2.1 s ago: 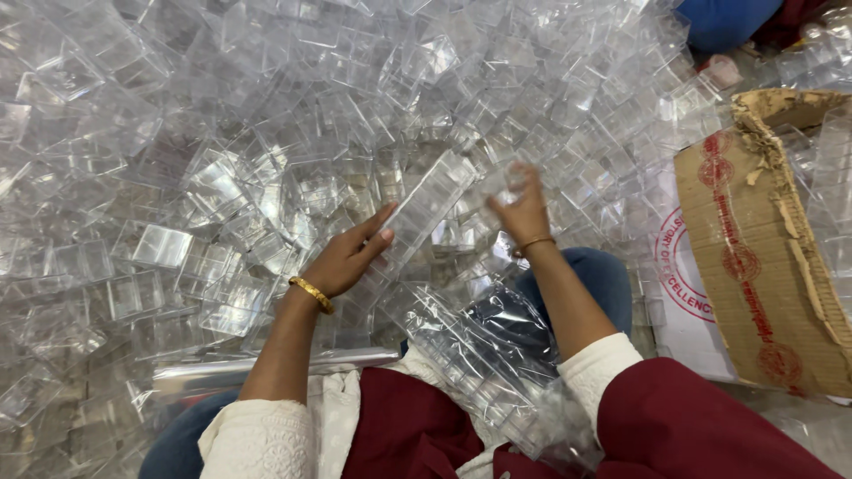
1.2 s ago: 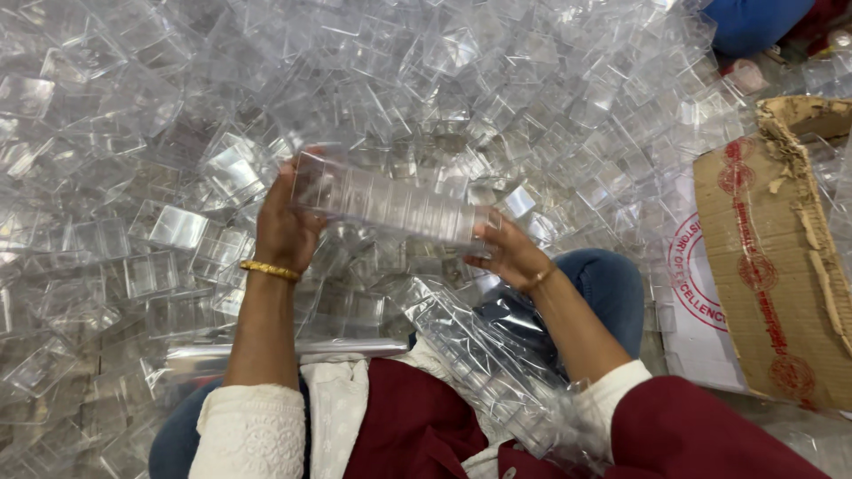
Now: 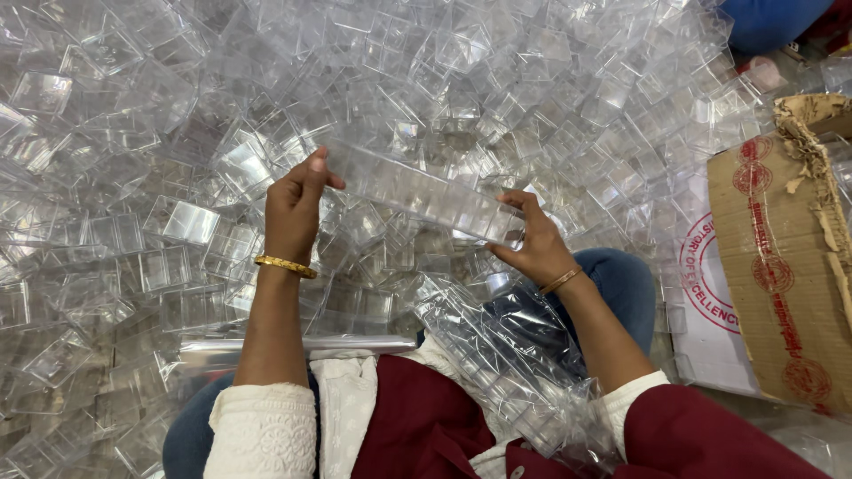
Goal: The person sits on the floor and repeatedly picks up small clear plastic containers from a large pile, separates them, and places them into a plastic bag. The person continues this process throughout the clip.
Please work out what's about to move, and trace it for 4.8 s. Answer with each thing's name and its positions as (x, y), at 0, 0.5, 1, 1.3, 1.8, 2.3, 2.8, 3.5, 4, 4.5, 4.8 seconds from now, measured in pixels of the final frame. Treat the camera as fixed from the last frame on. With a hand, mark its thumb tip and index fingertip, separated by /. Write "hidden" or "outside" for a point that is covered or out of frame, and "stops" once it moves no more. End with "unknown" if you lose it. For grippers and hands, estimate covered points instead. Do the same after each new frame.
stack of clear plastic containers: (423, 198) (420, 199) (421, 203) (423, 204) (440, 201) (748, 250) (748, 408) (609, 372) hidden hidden hidden
clear plastic bag: (509, 366) (509, 366) (509, 366) (509, 366) (509, 366) (500, 356) (529, 380) (559, 344) (562, 367) (504, 356) (504, 356)
left hand: (323, 165)/(336, 173) (327, 185)/(329, 140) (328, 177)/(333, 168) (328, 176)/(333, 156) (326, 180)/(325, 141) (646, 414)/(674, 385) (670, 422)/(676, 402) (761, 434)/(772, 416) (547, 275)/(539, 266) (309, 202)/(266, 174) (302, 181)/(297, 148)
right hand: (486, 250)/(502, 197) (488, 254)/(496, 198) (490, 253)/(497, 196) (485, 256)/(488, 200) (502, 260)/(517, 210) (723, 338)/(774, 287) outside/(785, 425) (714, 467)/(730, 415) (696, 369)/(683, 343) (433, 259)/(419, 216) (383, 274)/(360, 236)

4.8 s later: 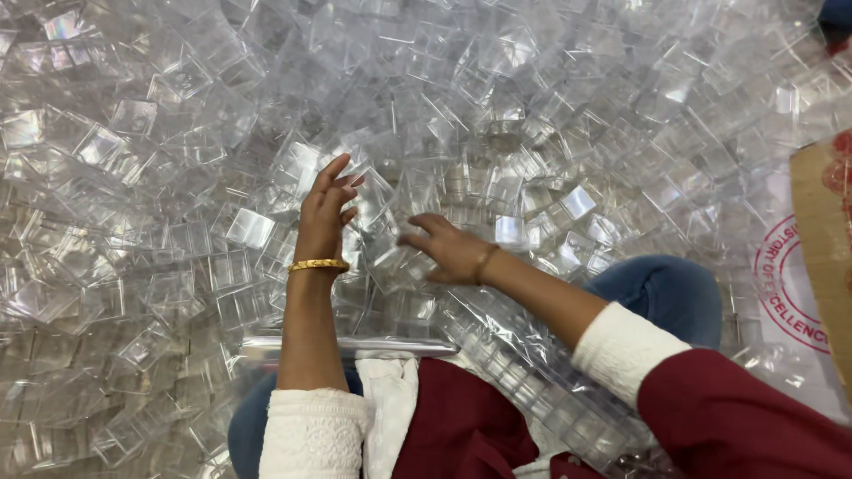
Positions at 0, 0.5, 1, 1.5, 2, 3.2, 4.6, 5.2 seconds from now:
stack of clear plastic containers: hidden (405, 200) (423, 199) (347, 176) (409, 208) (402, 201) (402, 177) (436, 171)
left hand: (349, 190)/(345, 158) (385, 206)/(394, 177) (398, 208)/(409, 183) (321, 175)/(335, 152) (414, 204)/(401, 182) (394, 193)/(380, 181) (367, 176)/(391, 165) (412, 197)/(409, 176)
right hand: (425, 278)/(404, 240) (474, 222)/(454, 166) (468, 206)/(453, 170) (448, 183)/(413, 147) (491, 156)/(516, 126) (465, 210)/(465, 167) (479, 173)/(464, 127) (445, 143)/(456, 103)

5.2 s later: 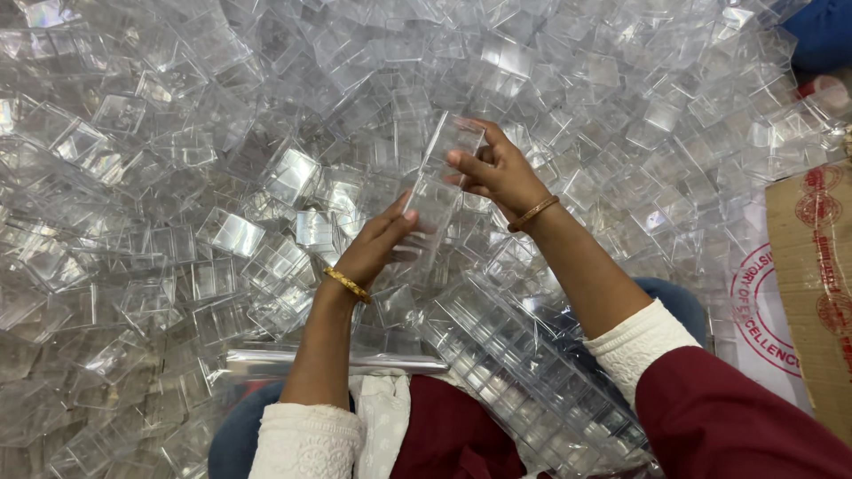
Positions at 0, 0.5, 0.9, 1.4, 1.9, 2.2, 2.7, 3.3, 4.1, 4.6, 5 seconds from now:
stack of clear plastic containers: (437, 186) (420, 181) (422, 190) (446, 192) (430, 207) (359, 161) (392, 161) (325, 167) (332, 173) (343, 182) (353, 166)
left hand: (412, 212)/(407, 189) (397, 203)/(395, 170) (403, 201)/(394, 168) (423, 218)/(419, 179) (410, 212)/(404, 175) (350, 183)/(327, 143) (380, 187)/(351, 148) (318, 175)/(321, 165) (330, 177)/(328, 178) (333, 181)/(334, 183) (385, 195)/(337, 184)
right hand: (448, 160)/(459, 120) (492, 240)/(461, 215) (497, 207)/(510, 161) (484, 145)/(485, 139) (475, 147)/(457, 145) (453, 210)/(419, 161) (488, 172)/(499, 140) (439, 233)/(439, 205) (439, 224)/(444, 209) (433, 224)/(442, 211) (438, 218)/(448, 210)

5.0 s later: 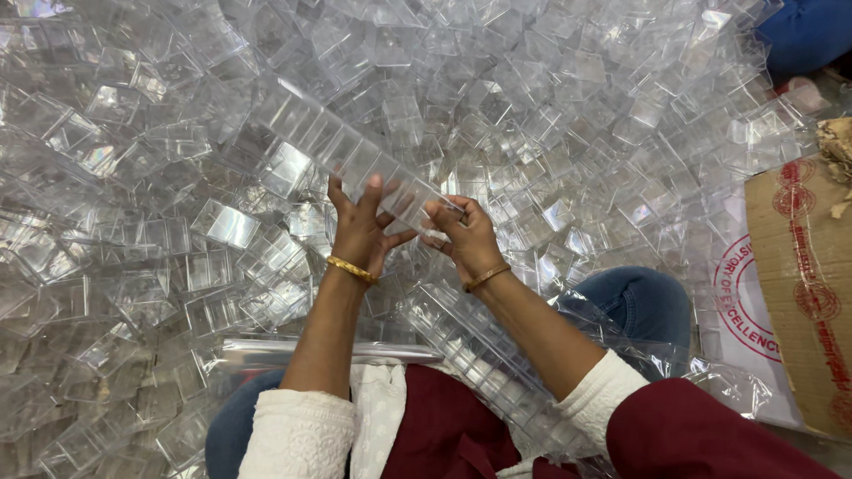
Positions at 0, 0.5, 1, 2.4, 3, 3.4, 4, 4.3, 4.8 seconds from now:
stack of clear plastic containers: (349, 157) (295, 120) (426, 149) (471, 220) (450, 218) (451, 212) (437, 212) (437, 214) (410, 222)
left hand: (381, 184)/(332, 176) (362, 176)/(296, 141) (417, 221)/(386, 154) (395, 208)/(391, 167) (333, 180)/(336, 178) (329, 168)/(347, 153) (334, 168)/(338, 151) (351, 173)/(338, 143) (356, 181)/(315, 173)
right hand: (432, 209)/(441, 202) (680, 181)/(662, 167) (506, 198)/(512, 170) (538, 250)/(545, 190) (521, 246)/(533, 207) (518, 262)/(530, 194) (510, 270)/(517, 208) (504, 266)/(515, 212) (471, 301)/(476, 238)

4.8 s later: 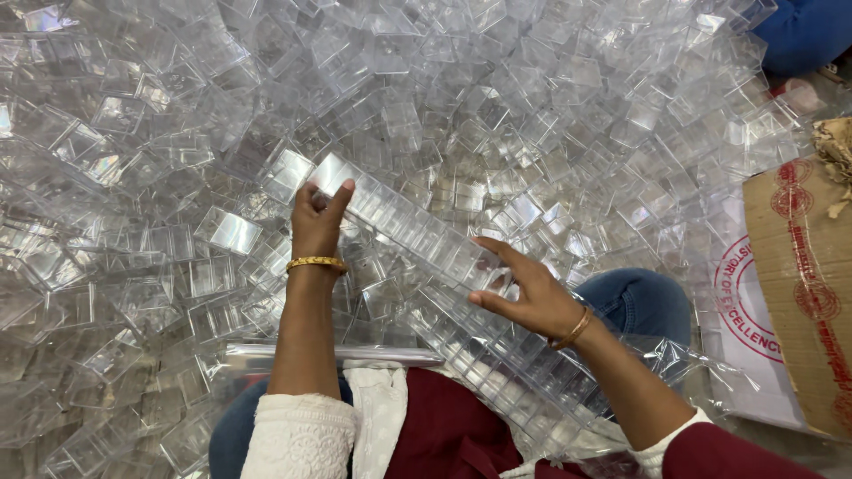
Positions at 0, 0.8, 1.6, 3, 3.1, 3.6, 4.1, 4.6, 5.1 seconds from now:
stack of clear plastic containers: (410, 226) (453, 286) (509, 145) (393, 120) (386, 121) (388, 129) (427, 142) (532, 165) outside
left hand: (357, 187)/(316, 180) (332, 176)/(297, 155) (452, 271)/(443, 205) (423, 230)/(384, 159) (417, 225)/(374, 159) (426, 224)/(387, 160) (450, 248)/(420, 178) (454, 258)/(439, 201) (733, 477)/(720, 447)
right hand: (471, 304)/(475, 241) (487, 321)/(471, 258) (484, 209)/(501, 156) (603, 189)/(627, 175) (574, 195)/(609, 171) (451, 261)/(450, 218) (452, 263)/(457, 208) (518, 284)/(533, 234) (791, 384)/(843, 333)

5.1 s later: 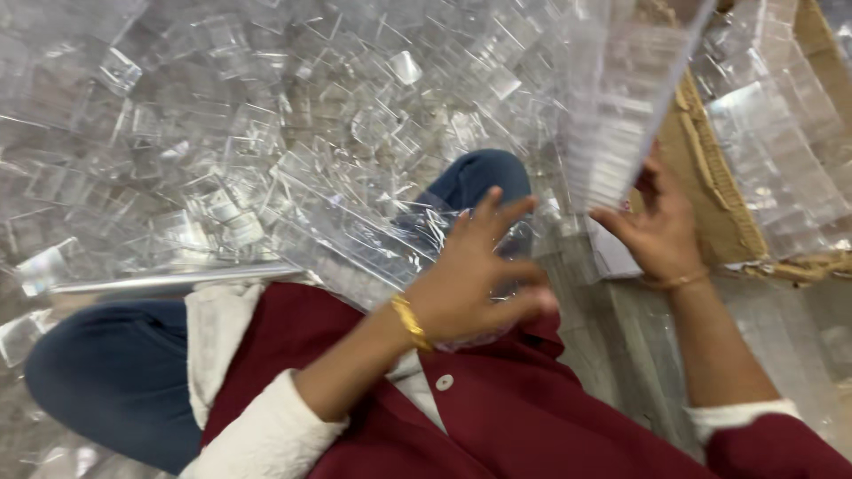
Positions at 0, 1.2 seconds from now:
clear plastic bag: (393, 250) (411, 227)
stack of clear plastic containers: (626, 100) (514, 247)
left hand: (520, 295)/(515, 275) (539, 231)/(563, 211)
right hand: (591, 216)/(621, 156) (623, 302)/(594, 275)

